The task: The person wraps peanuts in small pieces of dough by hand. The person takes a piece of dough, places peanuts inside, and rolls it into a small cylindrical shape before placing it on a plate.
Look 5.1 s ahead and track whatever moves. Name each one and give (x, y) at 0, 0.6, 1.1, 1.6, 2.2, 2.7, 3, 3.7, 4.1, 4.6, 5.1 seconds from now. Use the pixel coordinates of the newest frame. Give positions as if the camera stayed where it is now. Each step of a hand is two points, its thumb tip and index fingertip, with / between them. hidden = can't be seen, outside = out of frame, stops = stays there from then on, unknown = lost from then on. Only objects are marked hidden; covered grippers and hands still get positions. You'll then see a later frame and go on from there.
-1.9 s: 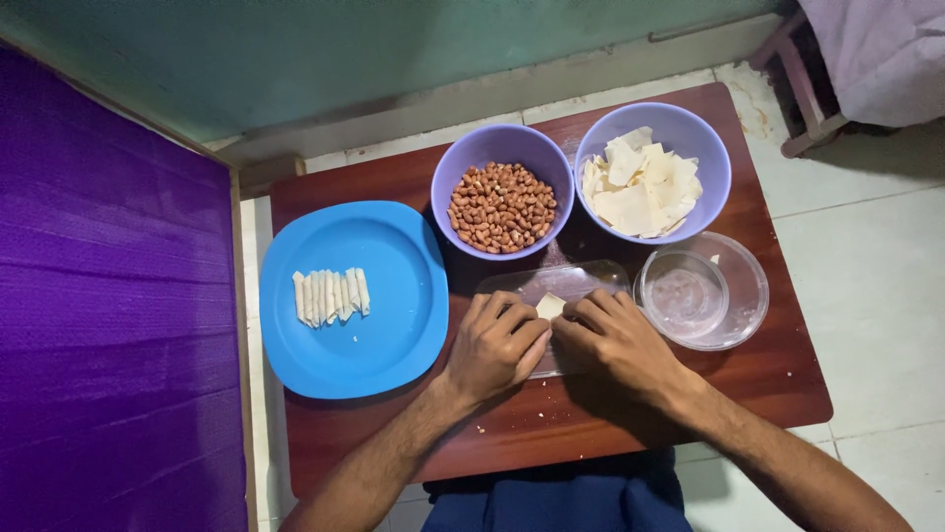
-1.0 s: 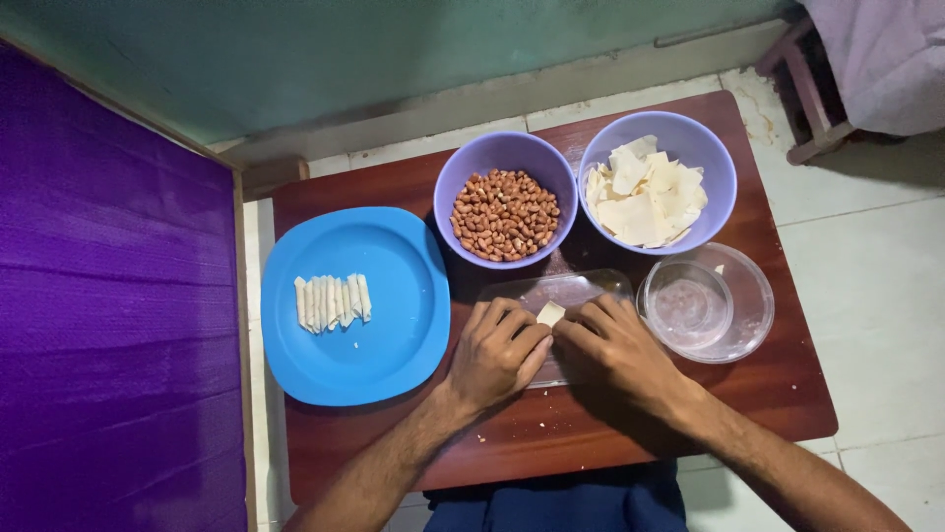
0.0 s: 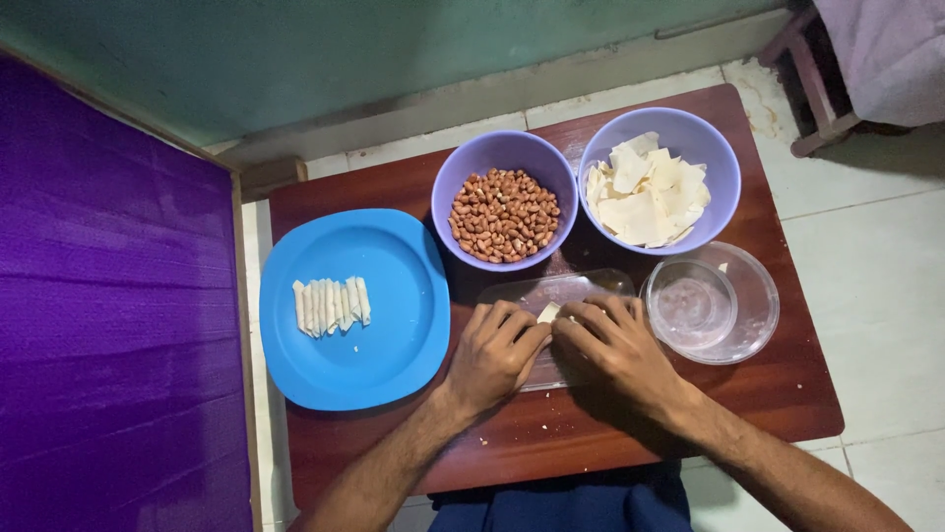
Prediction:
small rolled dough wrapper: (549, 315) (548, 312) (550, 312) (551, 310) (552, 307) (551, 306) (550, 304) (550, 305) (548, 308) (544, 310) (529, 314)
right hand: (569, 342)/(556, 325) (560, 340)/(552, 325) (561, 340)/(549, 322) (564, 333)/(556, 321) (561, 329)/(554, 317) (558, 328)/(552, 314) (558, 327)/(553, 314) (558, 324)/(551, 310) (559, 325)/(553, 311) (560, 321)/(562, 311) (545, 323)/(545, 321)

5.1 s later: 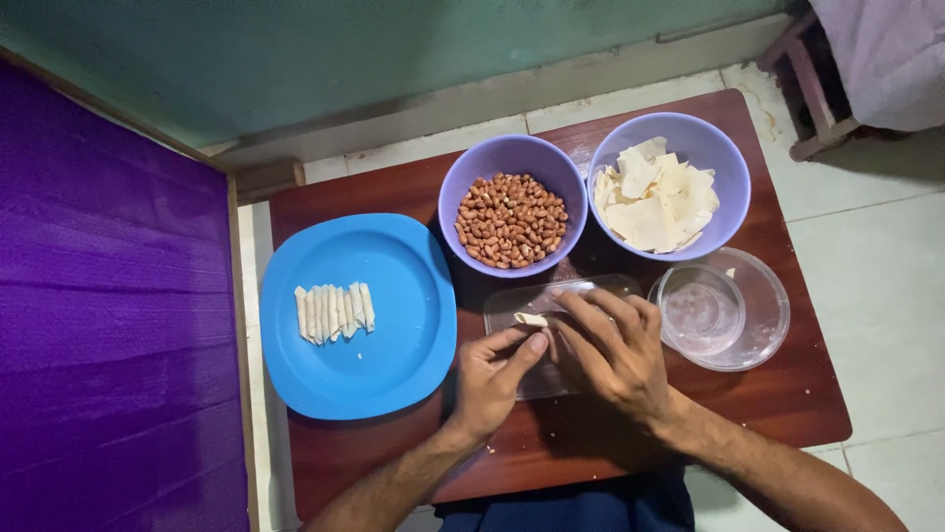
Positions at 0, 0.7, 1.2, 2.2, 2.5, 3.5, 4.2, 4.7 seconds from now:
small rolled dough wrapper: (539, 321) (519, 317) (525, 321) (526, 318) (527, 321) (528, 322) (532, 327) (533, 327)
left hand: (548, 337)/(555, 335) (517, 321)/(531, 310) (521, 323)/(535, 314) (531, 329)/(541, 332) (529, 329)/(541, 331) (530, 329)/(539, 319) (532, 335)/(540, 321) (537, 338)/(539, 328)
right hand: (557, 330)/(556, 328) (608, 315)/(632, 280) (648, 325)/(680, 307) (561, 342)/(553, 328) (561, 343)/(557, 335) (566, 355)/(567, 318) (563, 345)/(567, 311) (560, 352)/(565, 318)

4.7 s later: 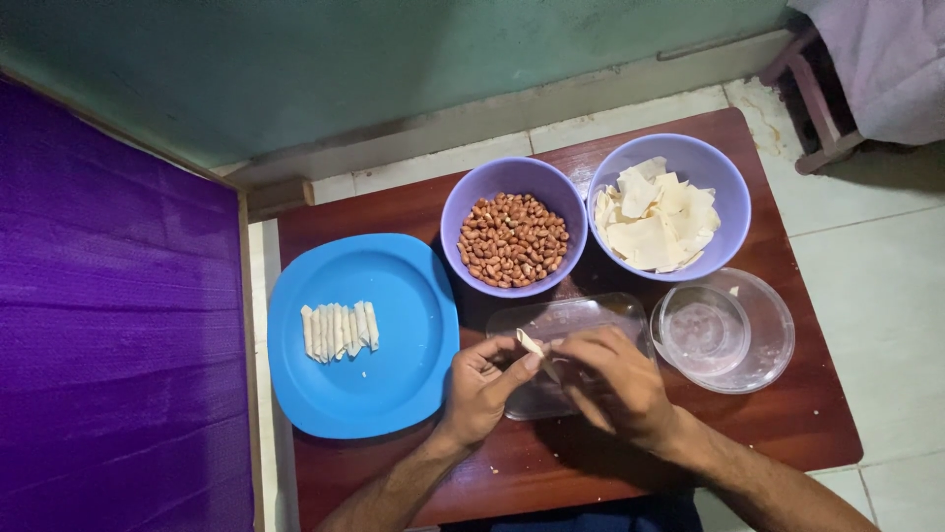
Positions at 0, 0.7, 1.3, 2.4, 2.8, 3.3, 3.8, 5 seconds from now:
right hand: (561, 373)/(566, 341) (558, 392)/(546, 373) (571, 369)/(567, 346) (549, 375)/(561, 352) (550, 379)/(559, 356) (555, 381)/(557, 359) stops

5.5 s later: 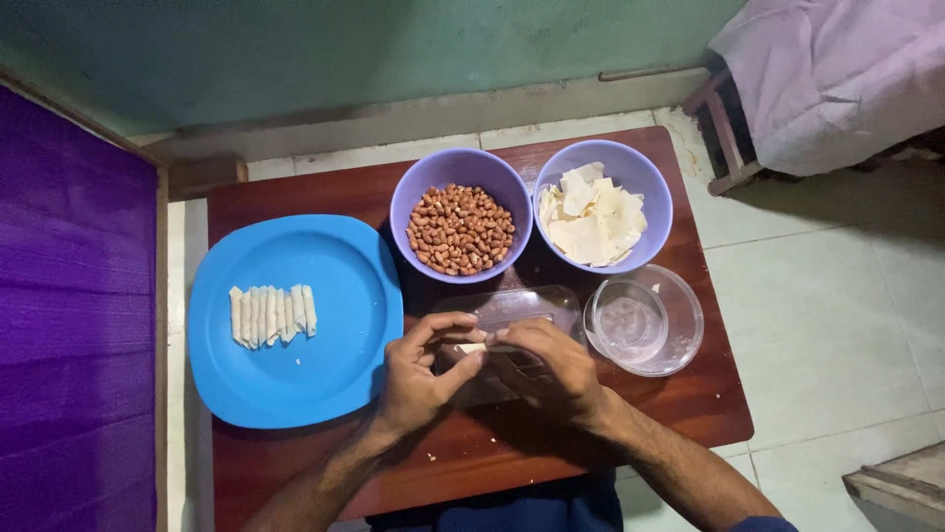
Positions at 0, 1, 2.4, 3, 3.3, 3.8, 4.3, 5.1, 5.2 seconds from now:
small rolled dough wrapper: (475, 347) (478, 340) (479, 343) (424, 371) (352, 337) (331, 314) (316, 307) (307, 304) (307, 304)
left hand: (485, 355)/(475, 322) (477, 347)/(466, 326) (477, 349)/(471, 326) (383, 364)/(371, 347) (293, 345)/(273, 328) (288, 337)/(286, 340) (298, 330)/(305, 332) (292, 327)/(297, 332) (292, 329)/(297, 332)
right hand: (491, 355)/(497, 336) (498, 347)/(512, 311) (494, 350)/(499, 324) (443, 382)/(434, 346) (357, 338)/(340, 326) (332, 314)/(314, 306) (320, 306)/(288, 297) (296, 302)/(305, 290) (291, 305)/(306, 289)

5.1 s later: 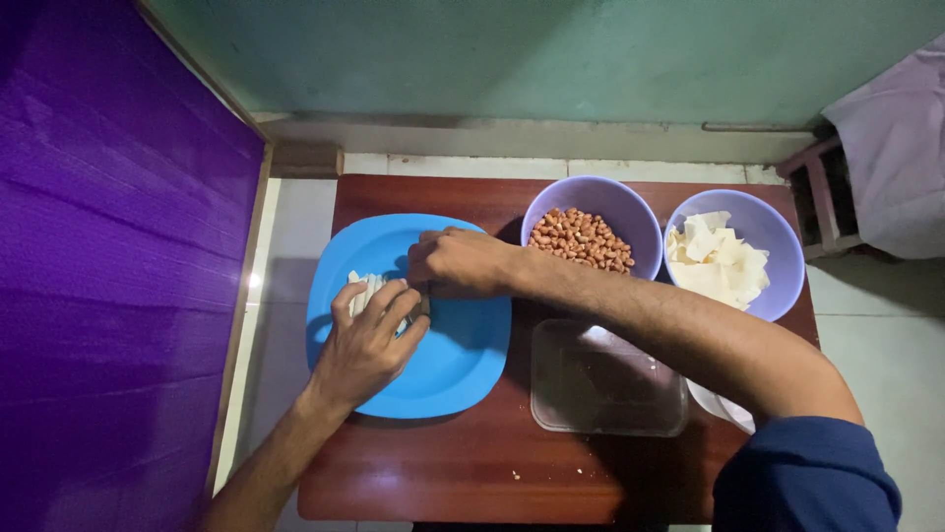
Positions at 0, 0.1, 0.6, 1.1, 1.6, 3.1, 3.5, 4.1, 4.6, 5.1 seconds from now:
small rolled dough wrapper: (424, 297) (424, 297) (434, 291) (444, 286) stops
flat dough piece: hidden hidden hidden hidden hidden (811, 219) (860, 226) (836, 221) (781, 247) (807, 237)
left hand: (413, 317)/(419, 322) (412, 319)/(419, 322) (443, 309)/(451, 317) (581, 329)/(532, 337) (674, 270)/(671, 273) (750, 249)/(779, 205) (694, 292)/(733, 275) (718, 259)/(738, 244) (759, 241)/(772, 223) (764, 255)/(781, 236)
right hand: (417, 293)/(426, 284) (414, 296)/(427, 282) (457, 260)/(469, 256) (701, 252)/(695, 256) (739, 277)/(740, 259) (829, 229)/(841, 207) (889, 210)/(900, 196) (843, 218)/(861, 193) (796, 272)/(790, 229) (800, 245)/(798, 235)

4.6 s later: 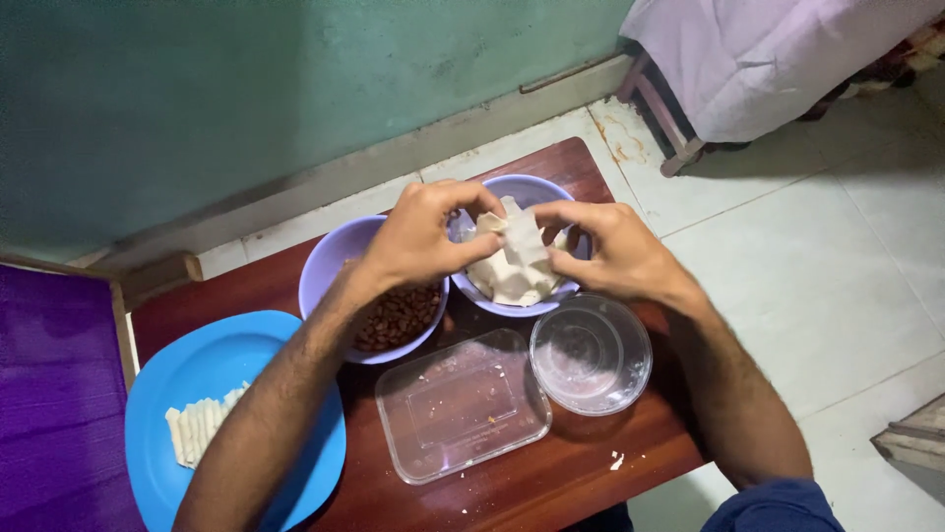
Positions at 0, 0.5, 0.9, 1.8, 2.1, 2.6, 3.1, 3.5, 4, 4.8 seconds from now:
flat dough piece: (523, 236) (539, 219) (535, 216) (526, 216) (519, 220) (502, 206) (500, 207) (502, 206) (500, 204) (517, 231)
flat dough piece: hidden hidden hidden hidden hidden hidden hidden hidden (542, 195) (529, 231)
left hand: (498, 241)/(502, 218) (507, 253)/(515, 227) (514, 221)/(516, 214) (515, 216)/(513, 208) (521, 226)/(522, 211) (497, 207)/(497, 194) (493, 204)/(490, 201) (493, 203)/(492, 204) (490, 204)/(490, 203) (514, 229)/(508, 210)
right hand: (551, 253)/(523, 216) (534, 230)/(533, 219) (535, 226)/(528, 219) (542, 214)/(533, 195) (535, 220)/(533, 197) (541, 236)/(553, 221) (544, 252)/(555, 235) (521, 264)/(512, 244) (563, 202)/(560, 180) (534, 228)/(537, 185)

